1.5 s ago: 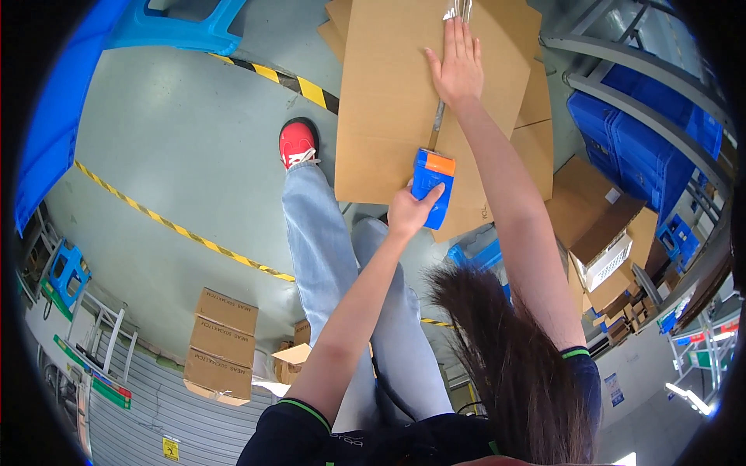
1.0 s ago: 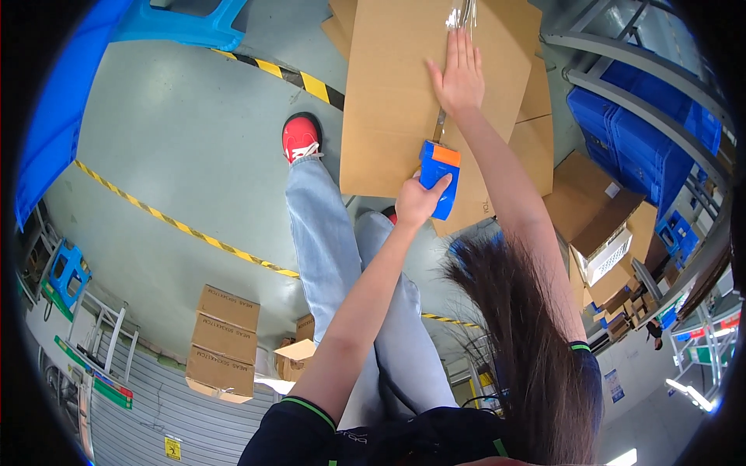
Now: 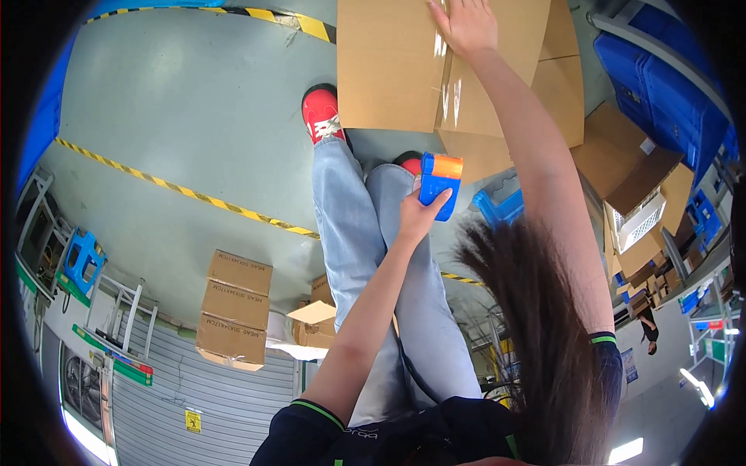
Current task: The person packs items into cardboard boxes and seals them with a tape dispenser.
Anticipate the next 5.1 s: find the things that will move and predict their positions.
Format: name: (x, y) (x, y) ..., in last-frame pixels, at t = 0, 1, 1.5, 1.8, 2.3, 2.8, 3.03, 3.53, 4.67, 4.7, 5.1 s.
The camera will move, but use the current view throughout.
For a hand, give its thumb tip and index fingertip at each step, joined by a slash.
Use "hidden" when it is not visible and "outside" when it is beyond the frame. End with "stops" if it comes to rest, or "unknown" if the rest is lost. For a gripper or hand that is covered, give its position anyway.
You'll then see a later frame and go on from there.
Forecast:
blue and orange tape dispenser: (439, 184) (432, 158) (378, 154) (349, 175) (273, 154) (195, 281) (104, 284) hidden (118, 72) (85, 138) outside
left hand: (446, 193)/(437, 193) (427, 142)/(422, 156) (372, 138)/(376, 145) (335, 158)/(343, 160) (257, 137)/(275, 136) (185, 276)/(203, 252) (113, 310)/(132, 258) unknown
right hand: (433, 1)/outside (418, 81)/(430, 47) (409, 85)/(440, 59) (445, 125)/(444, 133) (430, 109)/(409, 98) (389, 156)/(375, 154) (412, 88)/(372, 86) (86, 132)/(118, 124) unknown

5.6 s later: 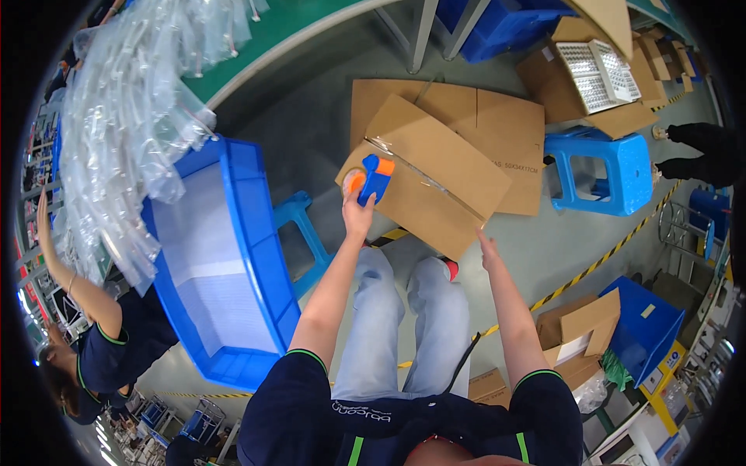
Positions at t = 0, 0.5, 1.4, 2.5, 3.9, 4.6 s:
blue and orange tape dispenser: (369, 181) (404, 154) (429, 111) stops
taped brown cardboard box: (424, 177) (422, 170) (422, 156) stops
left hand: (367, 195)/(355, 186) (402, 170)/(403, 157) (416, 132)/(401, 111) (454, 182)/(463, 169) (485, 181)/(493, 163) (484, 180)/(494, 165)
right hand: (470, 225)/(481, 233) (480, 197)/(492, 201) (443, 156)/(461, 138) (476, 162)/(497, 150) (500, 161)/(503, 152) (497, 173)/(497, 161)

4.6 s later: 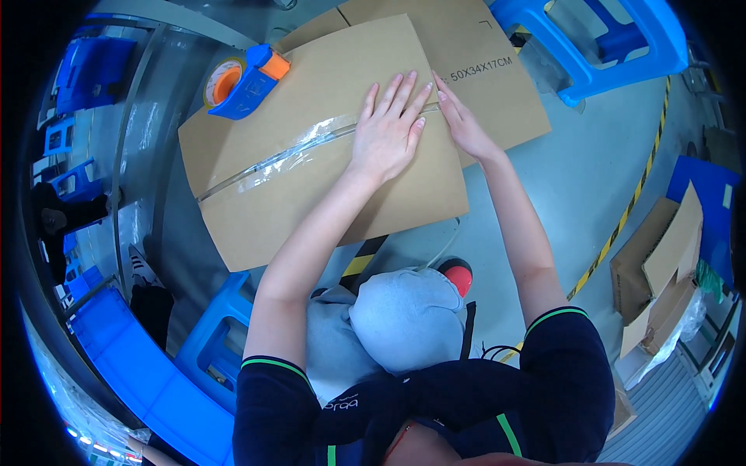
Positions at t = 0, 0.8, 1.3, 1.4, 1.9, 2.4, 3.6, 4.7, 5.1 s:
taped brown cardboard box: (326, 140) (326, 140) (326, 140) (326, 140) (321, 140) (321, 138) (302, 149) stops
right hand: (442, 94)/(434, 75) (446, 84)/(434, 81) (427, 75)/(436, 49) (425, 75)/(437, 49) (437, 70)/(445, 53) (451, 67)/(456, 54) (225, 180)/(208, 160) unknown

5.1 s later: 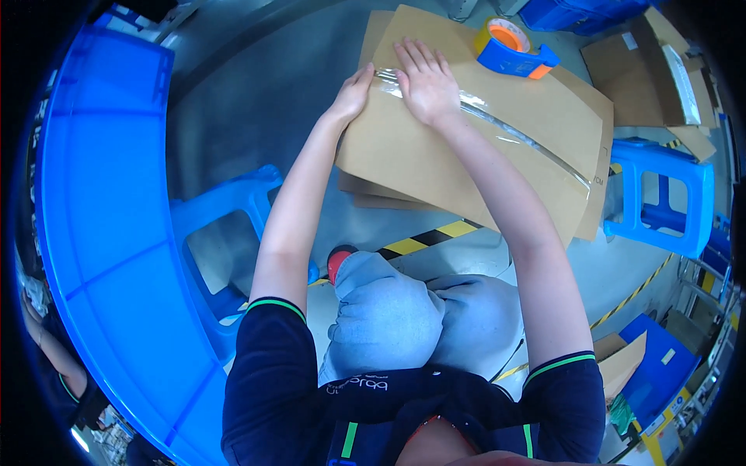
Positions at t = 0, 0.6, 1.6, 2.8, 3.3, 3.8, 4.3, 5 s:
taped brown cardboard box: (476, 121) (476, 121) (476, 121) (476, 121) (476, 121) (481, 139) (478, 141) (474, 140)
left hand: (371, 64)/(372, 64) (368, 77)/(382, 74) (403, 71)/(382, 42) (484, 145)/(494, 122) (496, 163)/(506, 136) (471, 144)/(479, 118) (482, 164)/(502, 144) (489, 170)/(504, 147)
right hand: (398, 71)/(400, 44) (408, 71)/(407, 44) (410, 70)/(415, 43) (565, 165)/(594, 167) (567, 169)/(575, 168) (576, 170)/(578, 173) (588, 175)/(578, 177) (592, 177)/(577, 179)

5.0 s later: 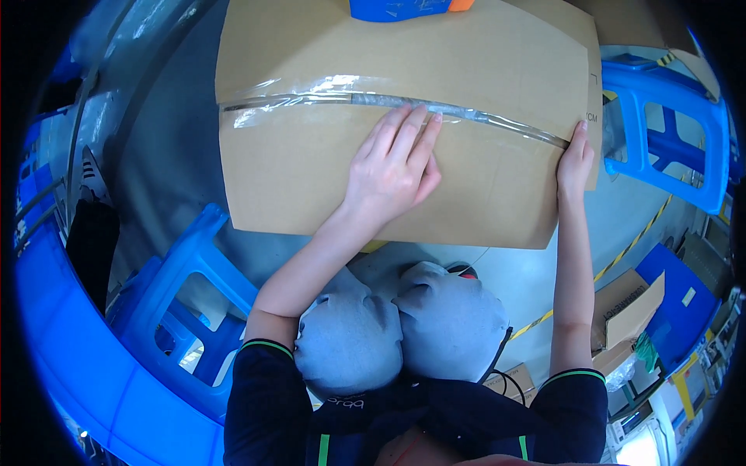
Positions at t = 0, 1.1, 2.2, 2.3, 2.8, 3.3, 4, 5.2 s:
blue and orange tape dispenser: (406, 7) (406, 7) (406, 7) (406, 7) (406, 7) outside (459, 289) (500, 323)
taped brown cardboard box: (403, 111) (407, 86) (408, 90) (396, 89) (387, 90) stops
left hand: (424, 157)/(438, 121) (452, 200)/(454, 154) (252, 75)/(213, 59) (245, 59)/(212, 38) (463, 159)/(480, 113) (469, 23)/outside (461, 303)/(439, 256) (485, 327)/(466, 305)
right hand: (585, 122)/(565, 123) (584, 128)/(583, 115) (561, 161)/(546, 145) (542, 180)/(533, 164) (514, 81)/(573, 47) (474, 23)/outside (505, 269)/(500, 250) (607, 167)/(595, 165)

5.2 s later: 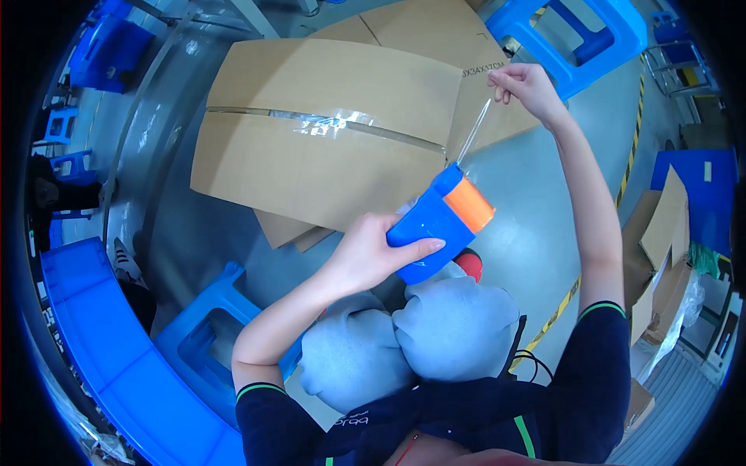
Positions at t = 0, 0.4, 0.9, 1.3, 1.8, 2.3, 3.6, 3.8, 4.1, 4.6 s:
blue and orange tape dispenser: (436, 224) (402, 216) (452, 227) (397, 195) (367, 196) (351, 179) (321, 193) (278, 241) (314, 250) (428, 232)
left hand: (437, 245)/(423, 243) (405, 237)/(400, 232) (444, 266)/(442, 228) (396, 218)/(380, 200) (384, 203)/(360, 185) (364, 198)/(351, 186) (344, 216)/(335, 210) (321, 236)/(308, 232) (368, 246)/(344, 235) (430, 239)/(416, 235)
right hand: (485, 73)/(483, 83) (445, 41)/(448, 51) (548, 1)/(547, 13) (705, 283)/(686, 224) (651, 348)/(653, 293) (582, 376)/(588, 327) (650, 229)/(641, 198) (643, 234)/(641, 208) (614, 138)/(607, 118) (498, 55)/(501, 65)

